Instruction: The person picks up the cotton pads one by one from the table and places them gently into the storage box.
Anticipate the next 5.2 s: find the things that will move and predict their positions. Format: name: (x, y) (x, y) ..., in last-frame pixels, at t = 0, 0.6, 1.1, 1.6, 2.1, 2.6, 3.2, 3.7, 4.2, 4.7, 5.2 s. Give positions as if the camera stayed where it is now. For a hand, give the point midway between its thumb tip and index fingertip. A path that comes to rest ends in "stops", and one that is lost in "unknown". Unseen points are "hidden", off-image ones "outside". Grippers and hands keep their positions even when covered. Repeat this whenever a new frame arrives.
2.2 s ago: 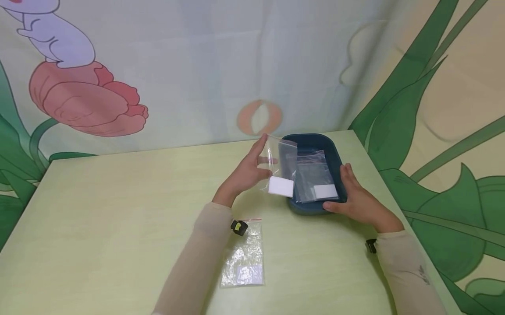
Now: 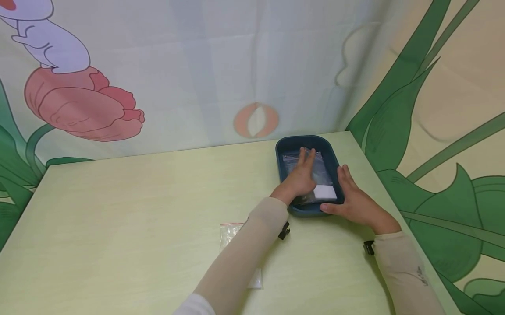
clear zip bag with white cotton pad: (232, 236) (232, 236) (232, 236) (232, 236) (232, 236) (232, 236) (241, 259) (242, 264) (237, 229) (232, 202) (228, 203)
left hand: (308, 164) (306, 166) (307, 165) (294, 166) (236, 191) (222, 224) (226, 216) (230, 227) (224, 194) (219, 190) (215, 188)

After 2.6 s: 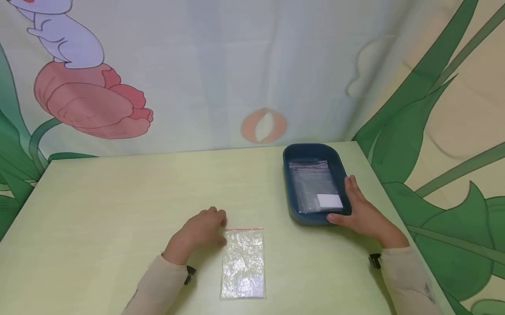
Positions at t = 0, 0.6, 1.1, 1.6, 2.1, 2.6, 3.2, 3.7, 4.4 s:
clear zip bag with white cotton pad: (243, 263) (241, 266) (242, 269) (234, 235) (230, 209) (224, 211) (219, 208) (221, 207) (223, 211)
left hand: (226, 229) (231, 220) (234, 232) (230, 198) (225, 193) (221, 192) (220, 188) (219, 188) (219, 193)

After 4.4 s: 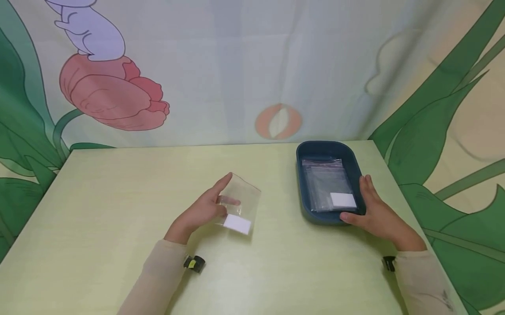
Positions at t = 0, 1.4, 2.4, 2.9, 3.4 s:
clear zip bag with white cotton pad: (240, 205) (258, 189) (326, 178) (334, 179) (336, 183)
left hand: (231, 188) (248, 176) (313, 164) (325, 166) (326, 170)

